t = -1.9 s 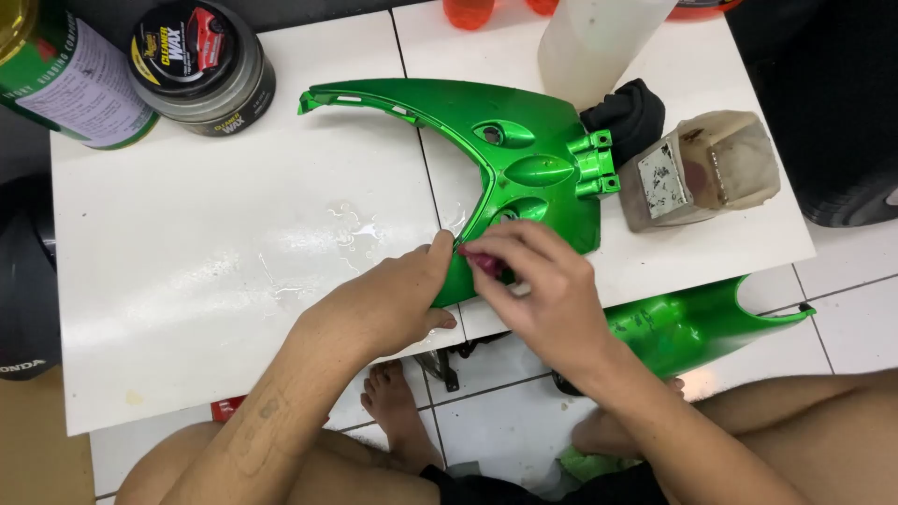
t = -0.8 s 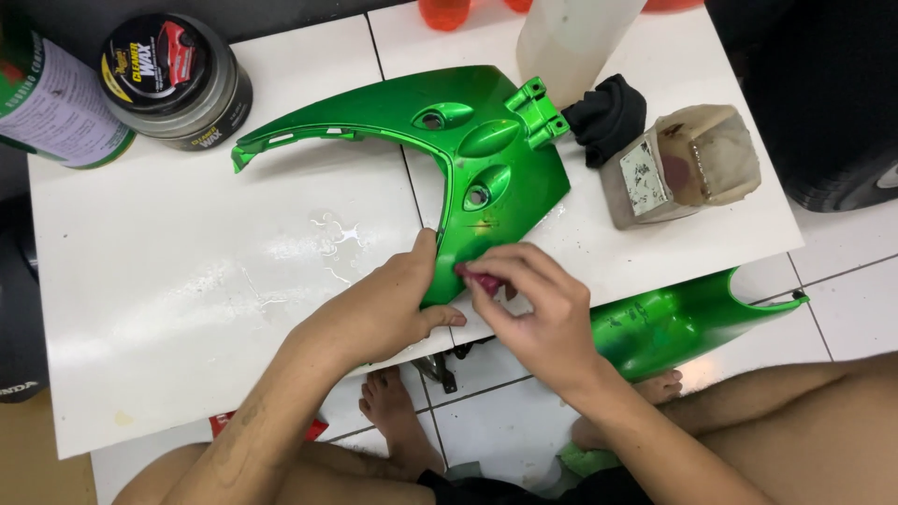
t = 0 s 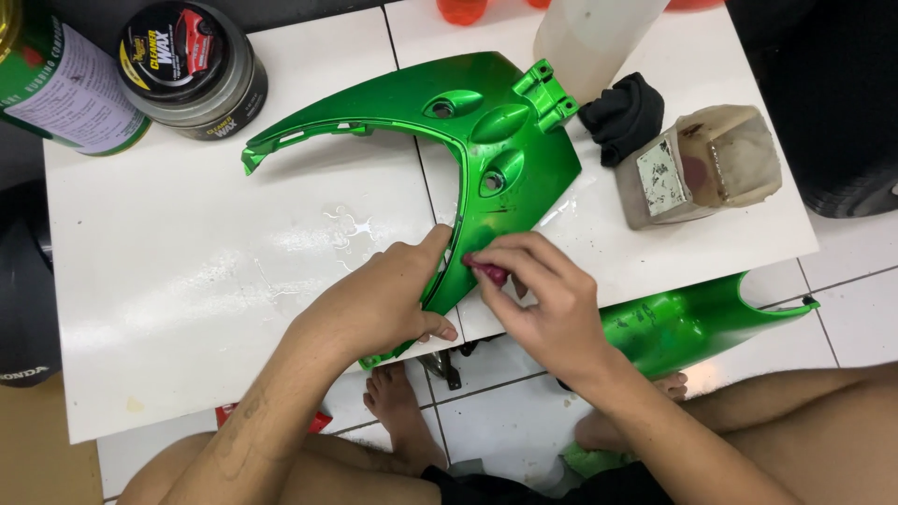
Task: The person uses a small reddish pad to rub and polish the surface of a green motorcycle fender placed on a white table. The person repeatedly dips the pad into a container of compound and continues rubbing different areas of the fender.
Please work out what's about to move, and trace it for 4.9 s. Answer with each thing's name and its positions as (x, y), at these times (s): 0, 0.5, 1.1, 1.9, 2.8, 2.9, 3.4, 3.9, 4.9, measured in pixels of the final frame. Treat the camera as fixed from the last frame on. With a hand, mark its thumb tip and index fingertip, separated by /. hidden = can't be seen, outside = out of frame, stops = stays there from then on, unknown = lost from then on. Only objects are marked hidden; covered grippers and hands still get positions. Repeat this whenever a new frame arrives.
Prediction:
green V-shaped motorcycle fender: (477, 137) (480, 133) (487, 130) (478, 120) (469, 120) (470, 119) (467, 109) (465, 104) (450, 99)
small reddish pad: (488, 269) (494, 260) (533, 231) (509, 248) (493, 275) (505, 258) (482, 283) (473, 292) (472, 299)
left hand: (447, 331)/(445, 250) (462, 331)/(458, 244) (472, 337)/(453, 246) (453, 314)/(435, 293) (413, 352)/(417, 311) (412, 350)/(414, 313) (404, 338)/(415, 300) (406, 332)/(418, 294) (418, 330)/(423, 310)
right hand: (478, 266)/(471, 258) (485, 257)/(474, 249) (523, 227)/(515, 219) (499, 245)/(494, 239) (486, 270)/(475, 266) (495, 253)/(487, 248) (475, 275)/(464, 271) (466, 285)/(455, 282) (464, 295)/(453, 289)

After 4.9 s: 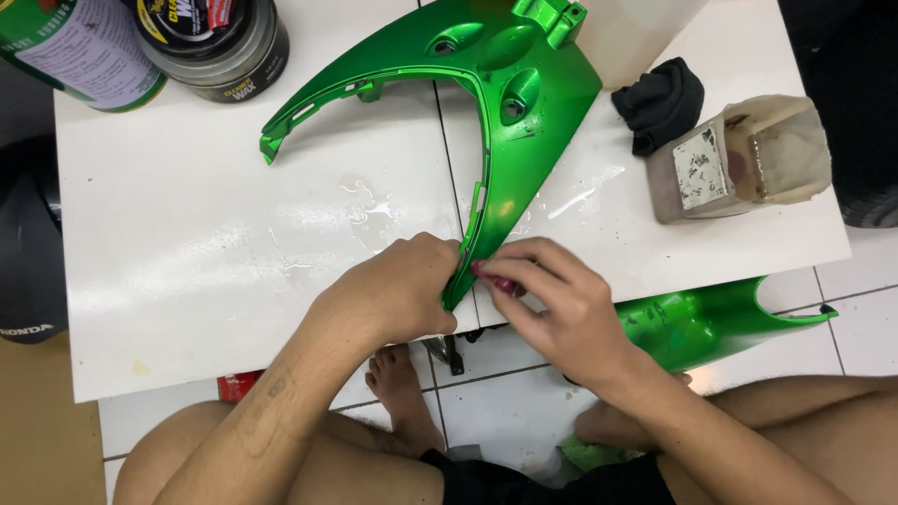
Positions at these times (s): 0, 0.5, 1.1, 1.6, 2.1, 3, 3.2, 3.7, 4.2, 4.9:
green V-shaped motorcycle fender: (485, 67) (490, 80) (503, 90) (512, 112) (516, 115) (506, 137) (511, 134) (510, 139) stops
small reddish pad: (497, 279) (491, 282) (528, 233) (520, 245) (547, 224) (532, 244) (556, 219) (561, 201) (527, 232) (511, 245)
left hand: (436, 309)/(440, 289) (424, 319)/(429, 275) (456, 303)/(448, 251) (454, 293)/(445, 246) (481, 282)/(467, 215) (450, 299)/(446, 242) (450, 295)/(447, 239) (439, 289)/(444, 240) (439, 290)/(443, 240) (447, 296)/(447, 249)
right hand: (488, 275)/(479, 268) (482, 278)/(470, 269) (511, 231)/(506, 221) (508, 242)/(502, 231) (533, 224)/(529, 211) (524, 242)/(514, 233) (542, 215)/(535, 205) (552, 199)/(544, 189) (519, 229)/(511, 223) (504, 238)/(490, 236)

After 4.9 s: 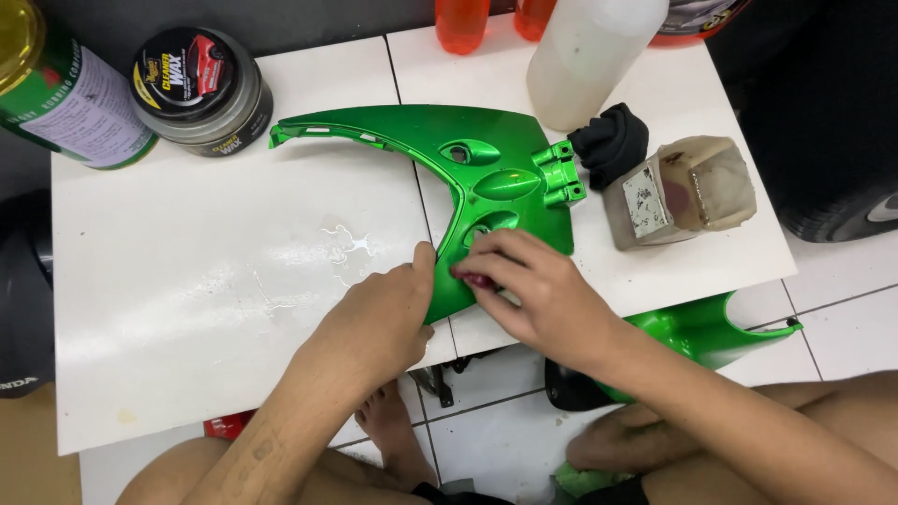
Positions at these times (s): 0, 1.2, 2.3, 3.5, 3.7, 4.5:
green V-shaped motorcycle fender: (476, 188) (474, 203) (479, 226) (493, 237) (487, 232) (479, 235)
small reddish pad: (476, 279) (537, 245) (529, 273) (542, 278) (531, 271) (543, 264)
left hand: (422, 329)/(421, 285) (464, 332)/(442, 232) (380, 293)/(440, 234) (383, 283)/(451, 228) (376, 274)/(446, 220) (534, 365)/(469, 202)
right hand: (469, 274)/(456, 272) (532, 240)/(523, 237) (521, 279)/(511, 273) (530, 278)/(530, 278) (521, 267)/(516, 265) (531, 267)/(523, 265)

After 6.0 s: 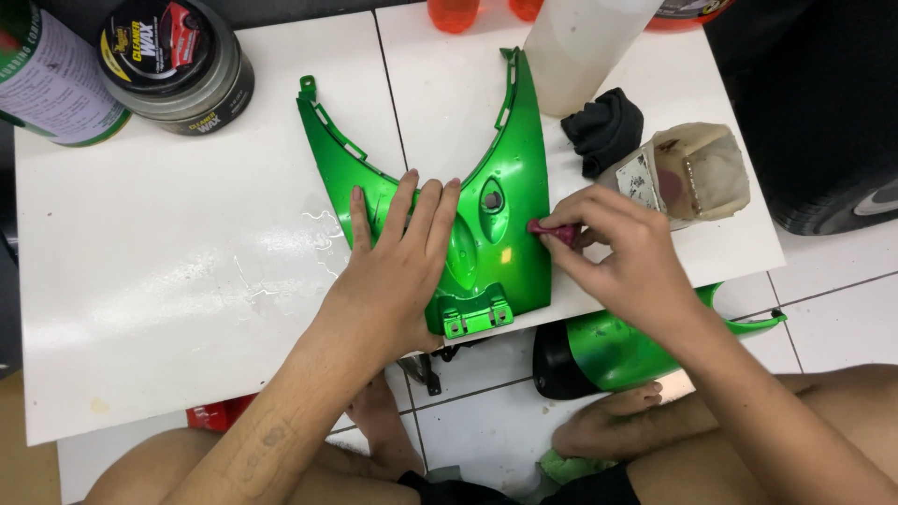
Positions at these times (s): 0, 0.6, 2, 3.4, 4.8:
green V-shaped motorcycle fender: (449, 219) (459, 214) (465, 205) (456, 205) (463, 206)
small reddish pad: (557, 231) (568, 244) (639, 208) (659, 182) (613, 196)
left hand: (436, 348)/(455, 185) (465, 348)/(467, 184) (476, 346)/(475, 176) (456, 349)/(478, 174) (460, 348)/(472, 179)
right hand: (542, 236)/(538, 231) (558, 249)/(553, 239) (617, 214)/(620, 203) (675, 197)/(677, 199) (602, 207)/(601, 187)

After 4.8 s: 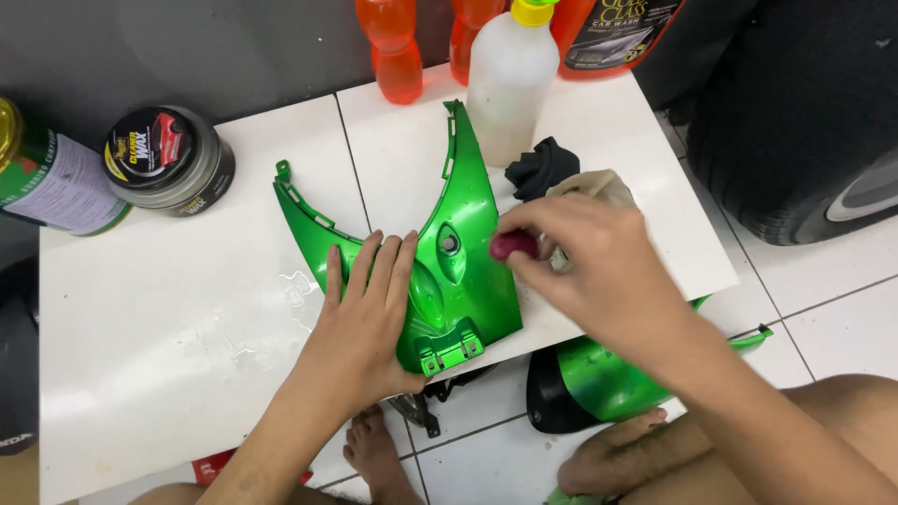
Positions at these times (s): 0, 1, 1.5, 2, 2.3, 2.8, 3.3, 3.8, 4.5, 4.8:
green V-shaped motorcycle fender: (413, 258) (405, 264) (402, 263) (398, 262) (399, 264) (395, 264) (398, 265) (395, 265) (398, 267) (389, 274)
small reddish pad: (514, 245) (478, 276) (476, 272) (441, 296) (416, 297) (402, 309) (433, 302) (460, 279) (434, 316) (457, 309)
left hand: (426, 388)/(411, 236) (412, 398)/(408, 242) (410, 396)/(405, 241) (406, 399)/(401, 238) (398, 380)/(403, 239) (381, 349)/(403, 240) (385, 346)/(404, 237) (408, 412)/(400, 234) (421, 395)/(397, 240) (408, 413)/(392, 247)
right hand: (508, 255)/(501, 240) (475, 294)/(476, 262) (474, 279)/(467, 258) (441, 301)/(431, 283) (418, 302)/(406, 289) (408, 313)/(404, 303) (445, 317)/(430, 297) (460, 294)/(444, 277) (439, 330)/(433, 308) (461, 325)/(452, 302)

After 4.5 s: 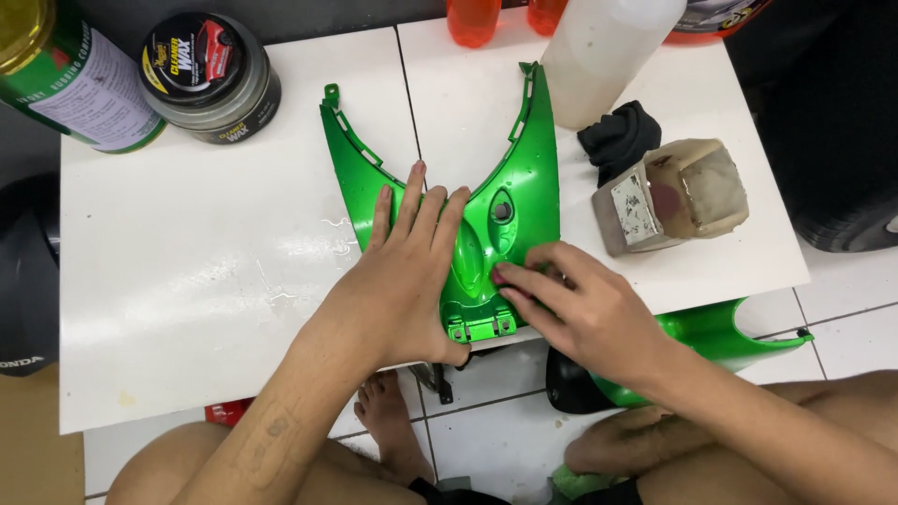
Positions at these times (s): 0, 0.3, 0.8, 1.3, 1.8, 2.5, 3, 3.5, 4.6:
green V-shaped motorcycle fender: (460, 222) (451, 227) (456, 223) (434, 245) (447, 277) (445, 279) (454, 277) (454, 276) (464, 268)
small reddish pad: (504, 278) (527, 274) (534, 267) (539, 248) (537, 260) (543, 256) (539, 248) (536, 238) (514, 257)
left hand: (468, 361)/(465, 191) (452, 377)/(461, 198) (517, 350)/(482, 187) (458, 376)/(467, 218) (451, 398)/(482, 252) (436, 401)/(482, 252) (470, 443)/(491, 245) (463, 413)/(478, 244) (492, 399)/(481, 235)
right hand: (507, 294)/(504, 270) (527, 292)/(523, 266) (532, 284)/(527, 252) (529, 263)/(532, 231) (524, 279)/(529, 244) (531, 276)/(527, 245) (524, 256)/(528, 229) (521, 245)/(526, 221) (513, 262)/(517, 244)

